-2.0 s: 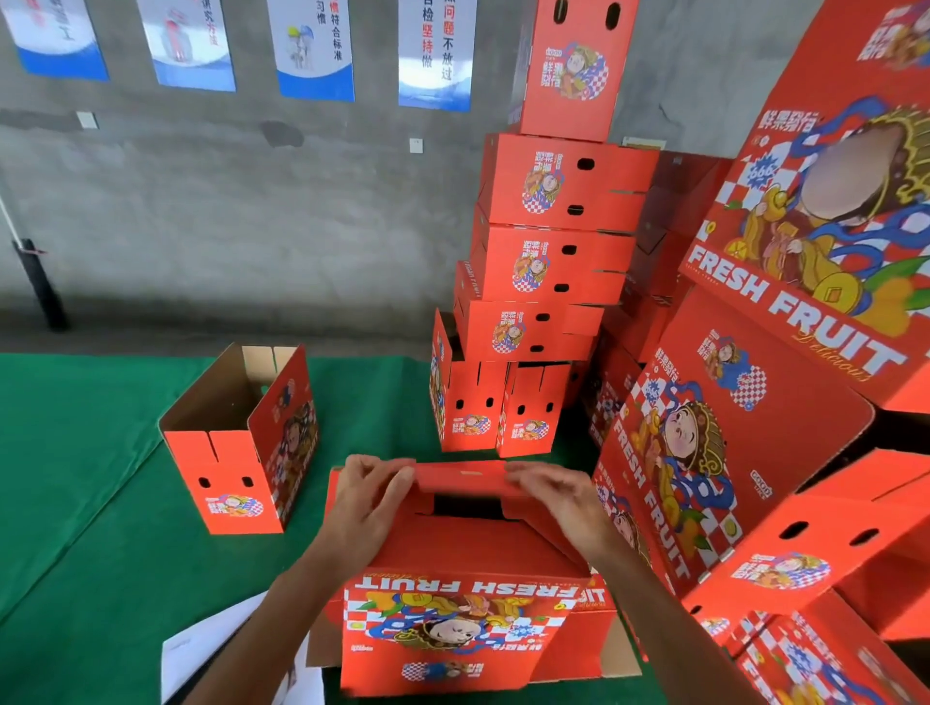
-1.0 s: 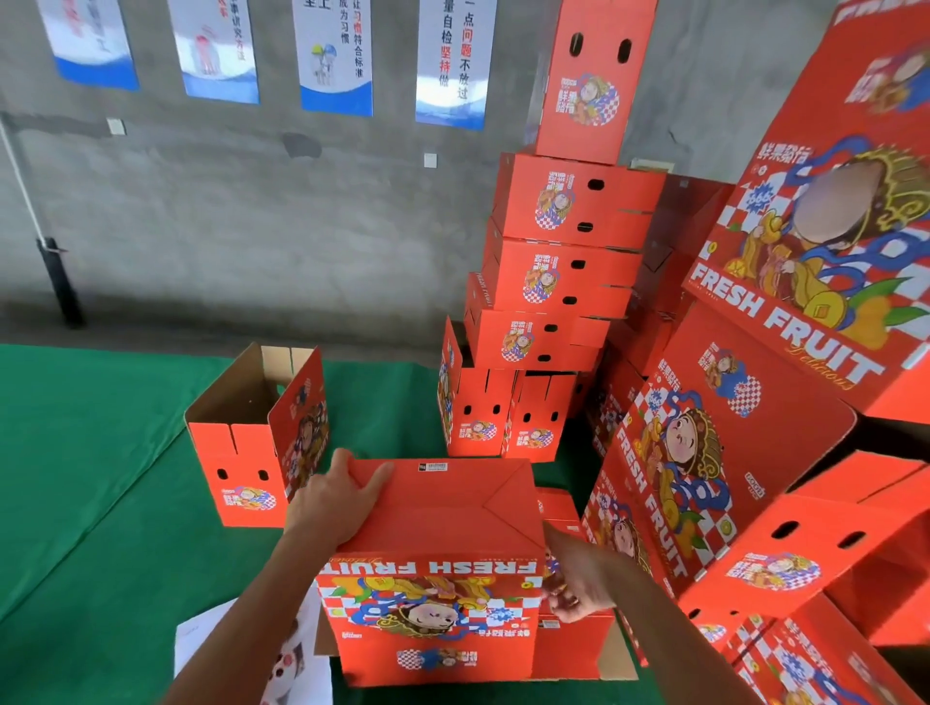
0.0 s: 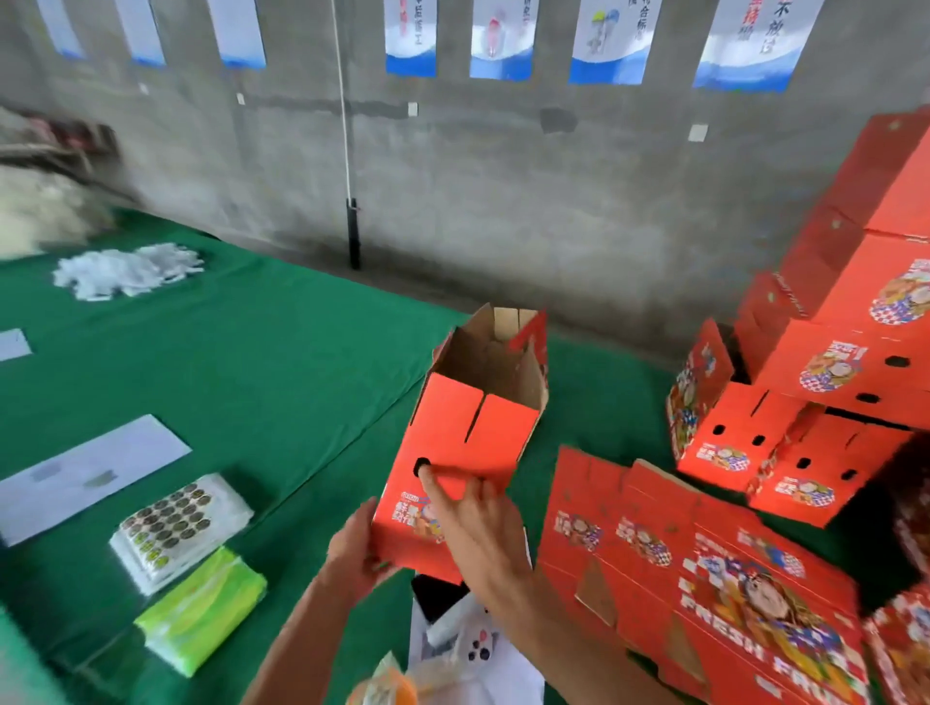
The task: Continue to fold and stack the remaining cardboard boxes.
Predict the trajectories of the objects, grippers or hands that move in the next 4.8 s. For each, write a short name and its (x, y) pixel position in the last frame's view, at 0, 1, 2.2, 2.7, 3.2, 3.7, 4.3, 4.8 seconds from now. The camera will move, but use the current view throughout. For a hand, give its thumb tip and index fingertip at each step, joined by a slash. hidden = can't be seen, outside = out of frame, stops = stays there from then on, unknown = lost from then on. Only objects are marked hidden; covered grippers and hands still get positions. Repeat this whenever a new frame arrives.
red fruit cardboard box: (465, 443) (463, 414) stops
red fruit cardboard box: (727, 589) (727, 589) (725, 604) (773, 608) (713, 613) (697, 599) (705, 583) (697, 579)
left hand: (389, 505)/(398, 518) (441, 411)/(409, 408) (654, 634)/(634, 590) (667, 500)/(667, 530) (564, 478)/(579, 481) (553, 474)/(565, 453) (587, 511)/(618, 446) (598, 512)/(613, 452)
right hand: (454, 541)/(433, 488) (471, 501)/(459, 473) outside/(742, 663) (844, 515)/(852, 521) (839, 531)/(837, 538) (820, 517)/(821, 545) (841, 503)/(820, 523) (770, 555)/(777, 498)

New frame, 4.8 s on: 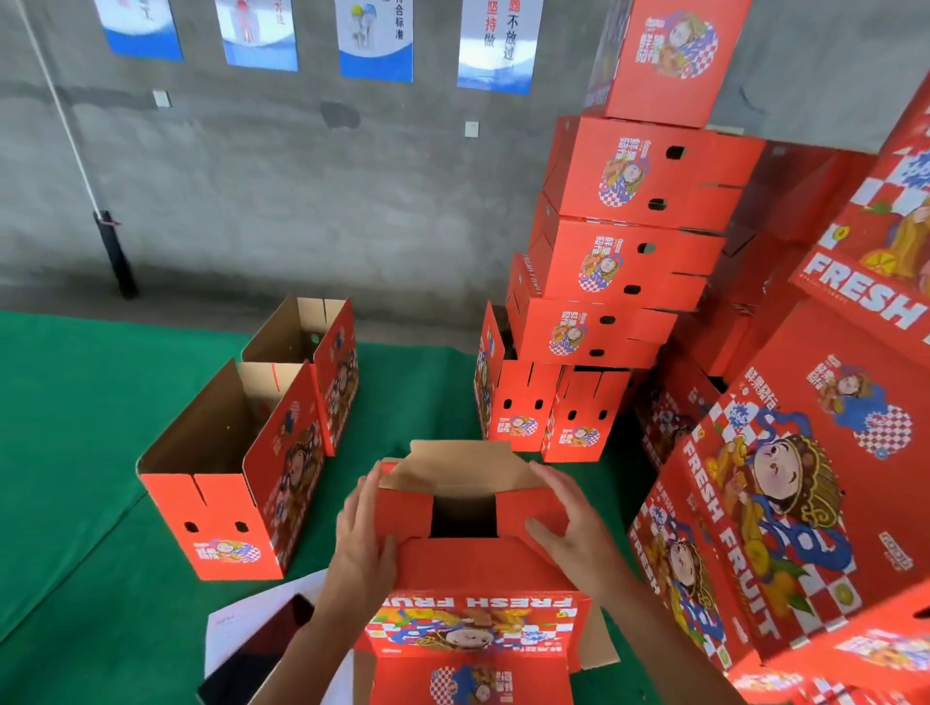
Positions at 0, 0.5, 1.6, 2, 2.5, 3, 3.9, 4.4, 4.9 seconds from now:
red fruit cardboard box: (468, 574) (480, 593) (431, 562) (368, 413) (372, 370) (358, 364) (371, 388) stops
red fruit cardboard box: (593, 640) (593, 640) (593, 640) (593, 640) (593, 640) (593, 640) (492, 588) (568, 657) outside
left hand: (383, 534)/(385, 468) (459, 542)/(418, 476) (355, 492)/(322, 466) (341, 461)/(355, 455) (362, 436)/(346, 425) (368, 430)/(342, 423) (416, 666)/(400, 615) (405, 609)/(417, 601) (354, 535)/(372, 551)
right hand: (530, 522)/(527, 467) (517, 538)/(540, 498) (523, 456)/(519, 501) (390, 467)/(384, 411) (377, 454)/(378, 413) (377, 461)/(380, 430) (501, 681)/(504, 615) (520, 630)/(532, 560) (573, 474)/(568, 458)

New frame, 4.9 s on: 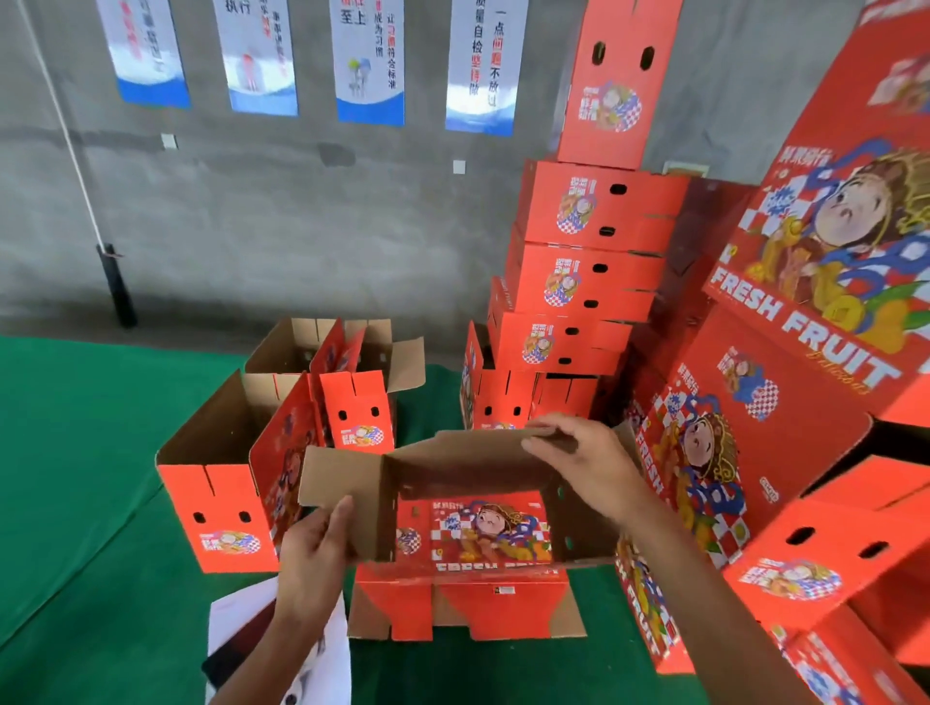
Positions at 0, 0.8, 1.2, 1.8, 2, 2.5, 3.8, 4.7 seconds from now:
red fruit cardboard box: (465, 501) (500, 565) (500, 563) (505, 569) (501, 564) (500, 570) (488, 567) (244, 333)
left hand: (347, 501)/(362, 517) (418, 505)/(380, 450) (432, 508)/(413, 429) (463, 505)/(472, 458) (460, 501)/(458, 430) (438, 505)/(471, 456) (459, 471)/(434, 457) (159, 354)/(177, 354)
right hand: (526, 444)/(522, 432) (564, 463)/(556, 469) (578, 460)/(611, 482) (573, 487)/(567, 467) (547, 516)/(572, 462) (563, 517)/(560, 494) (595, 529)/(587, 591) (233, 363)/(173, 324)

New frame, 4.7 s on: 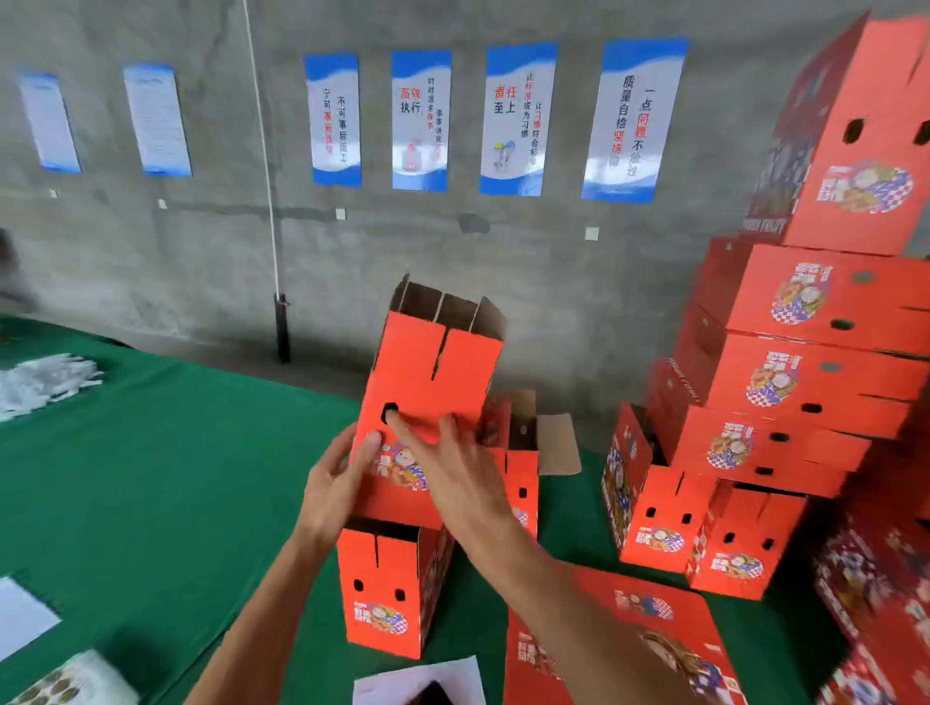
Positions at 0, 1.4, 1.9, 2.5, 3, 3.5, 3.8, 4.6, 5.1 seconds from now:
red fruit cardboard box: (429, 407) (346, 506) stops
red fruit cardboard box: (632, 647) (632, 647) (709, 656) (818, 675) outside outside outside outside outside
left hand: (378, 433)/(382, 429) outside/(552, 667) outside/(569, 704) (571, 550)/(575, 571) (551, 564)/(547, 518) (647, 620)/(606, 563) (647, 634)/(609, 551) (660, 622)/(671, 540) (694, 629)/(700, 646)
right hand: (438, 449)/(391, 404) outside/(645, 678) outside (734, 622)/(733, 577) (794, 614)/(810, 634) (802, 637)/(822, 662) (848, 668)/outside outside/(839, 670) outside/(809, 696)

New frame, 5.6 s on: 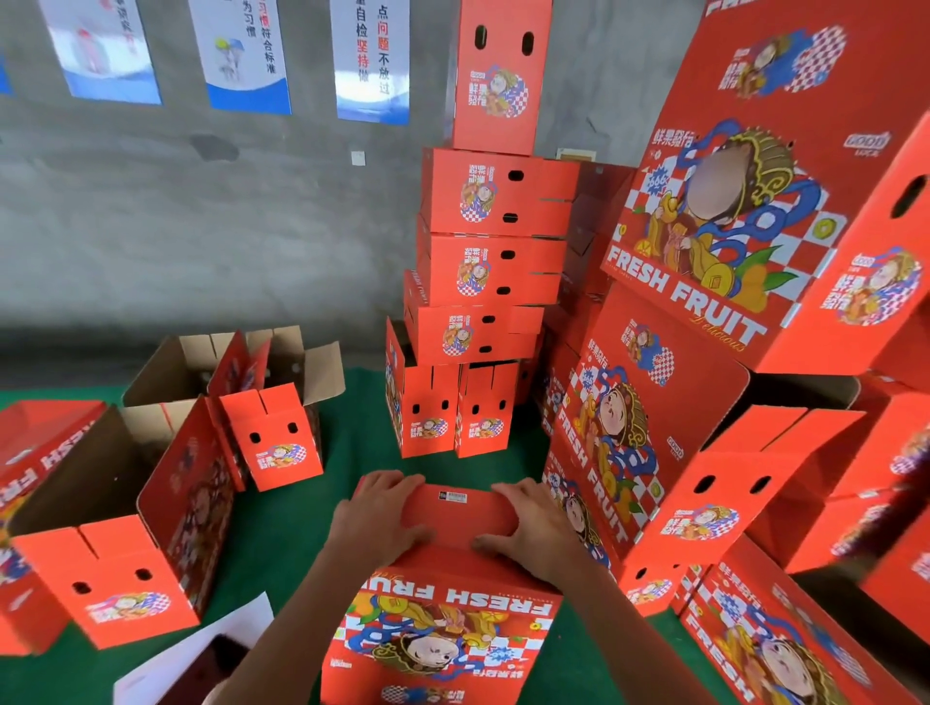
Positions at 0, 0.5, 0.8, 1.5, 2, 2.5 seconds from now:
red fruit cardboard box: (443, 599) (420, 601) (402, 599) (331, 457) (279, 545) (238, 497)
left hand: (437, 516)/(421, 468) (391, 493)/(362, 477) (361, 496)/(331, 486) (236, 486)/(276, 473) (235, 575)/(245, 550) (187, 521)/(191, 526)
right hand: (472, 532)/(493, 484) (529, 519)/(519, 596) (506, 525)/(498, 583) (325, 511)/(316, 456) (278, 678)/(253, 618) (270, 616)/(231, 564)

